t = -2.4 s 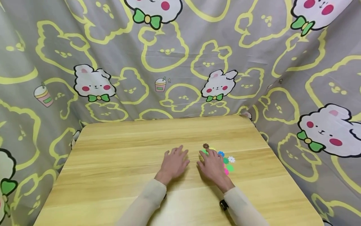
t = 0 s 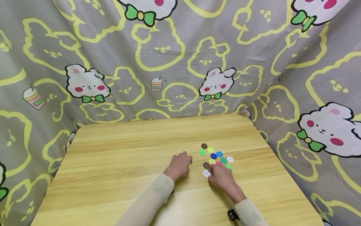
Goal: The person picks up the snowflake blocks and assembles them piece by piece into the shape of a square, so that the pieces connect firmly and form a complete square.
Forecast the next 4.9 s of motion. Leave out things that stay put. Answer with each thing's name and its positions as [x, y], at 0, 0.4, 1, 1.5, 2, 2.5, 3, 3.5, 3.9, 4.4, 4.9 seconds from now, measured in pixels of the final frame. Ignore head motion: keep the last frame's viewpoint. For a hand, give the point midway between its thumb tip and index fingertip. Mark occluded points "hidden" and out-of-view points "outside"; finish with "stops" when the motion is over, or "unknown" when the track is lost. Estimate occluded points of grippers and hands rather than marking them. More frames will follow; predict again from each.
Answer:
yellow snowflake block: [190, 166] [186, 167] [177, 163] [164, 162] [164, 163] [164, 164] [164, 167] [163, 166] [159, 166] stops
white snowflake block: [206, 173] [206, 175] [196, 171] [175, 161] [172, 162] [171, 164] [170, 166] [169, 165] [165, 163] stops
left hand: [189, 167] [186, 168] [178, 164] [163, 163] [162, 162] [163, 164] [163, 166] [164, 166] [159, 165] stops
right hand: [211, 177] [207, 180] [193, 174] [174, 165] [171, 166] [170, 167] [170, 168] [168, 167] [182, 165] [208, 176] [215, 184]

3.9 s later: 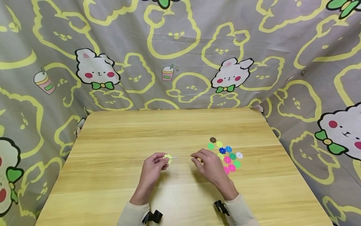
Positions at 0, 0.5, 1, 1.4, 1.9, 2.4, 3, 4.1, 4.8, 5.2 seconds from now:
brown snowflake block: [225, 179] [225, 179] [225, 179] [225, 178] [207, 165] [184, 159] [183, 161] [180, 160] [179, 161] [178, 158]
left hand: [168, 158] [165, 156] [166, 157] [167, 157] [167, 157] [169, 159] [171, 161] [170, 160] [179, 161] [176, 158]
right hand: [192, 160] [217, 172] [224, 180] [225, 182] [207, 168] [184, 160] [182, 161] [181, 158] [181, 160] [204, 158]

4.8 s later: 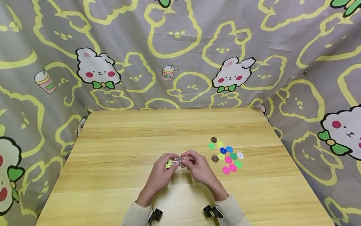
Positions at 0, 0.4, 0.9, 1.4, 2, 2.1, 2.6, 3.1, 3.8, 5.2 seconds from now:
brown snowflake block: [215, 159] [215, 159] [215, 159] [214, 165] [195, 160] [193, 160] [186, 160] [186, 161] [183, 162] [182, 160]
right hand: [182, 160] [204, 158] [217, 164] [215, 167] [196, 162] [194, 162] [186, 163] [186, 164] [183, 165] [216, 162]

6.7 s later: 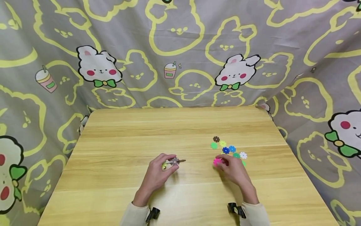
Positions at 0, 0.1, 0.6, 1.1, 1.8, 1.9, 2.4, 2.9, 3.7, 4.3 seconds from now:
yellow snowflake block: [164, 166] [164, 166] [165, 166] [166, 166] [166, 166] [166, 166] [167, 165] [168, 172] [168, 184] [164, 184]
white snowflake block: [169, 163] [169, 163] [170, 163] [171, 163] [171, 163] [171, 163] [171, 162] [171, 167] [171, 176] [165, 175]
brown snowflake block: [175, 161] [175, 161] [176, 162] [177, 162] [176, 162] [176, 161] [177, 161] [176, 164] [173, 169] [168, 168]
pink snowflake block: [217, 162] [213, 160] [196, 158] [191, 162] [190, 161] [189, 161] [188, 159] [189, 155] [175, 156] [168, 154]
left hand: [177, 163] [177, 163] [178, 163] [179, 164] [179, 164] [179, 164] [179, 163] [179, 160] [175, 159] [168, 157]
right hand: [217, 163] [213, 161] [197, 159] [191, 161] [189, 160] [189, 160] [188, 157] [190, 155] [194, 156] [226, 154]

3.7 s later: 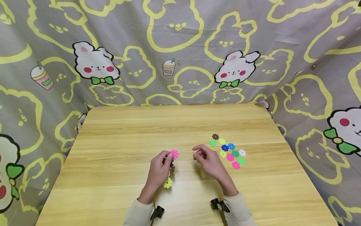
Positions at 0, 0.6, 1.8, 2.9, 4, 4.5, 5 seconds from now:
pink snowflake block: [174, 154] [167, 152] [169, 154] [170, 154] stops
yellow snowflake block: [223, 154] [223, 154] [222, 155] [183, 153] [180, 156] stops
right hand: [193, 154] [225, 152] [224, 157] [184, 156] [180, 158] stops

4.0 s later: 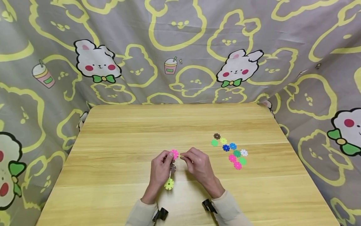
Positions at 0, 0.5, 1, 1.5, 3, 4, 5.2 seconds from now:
yellow snowflake block: [182, 156] [181, 155] [181, 155] [178, 155] stops
pink snowflake block: [232, 158] [232, 158] [232, 158] [232, 158] [232, 158] [213, 153] [183, 154]
right hand: [181, 157] [181, 157] [182, 157] [195, 152] [232, 162] [214, 152] [183, 154]

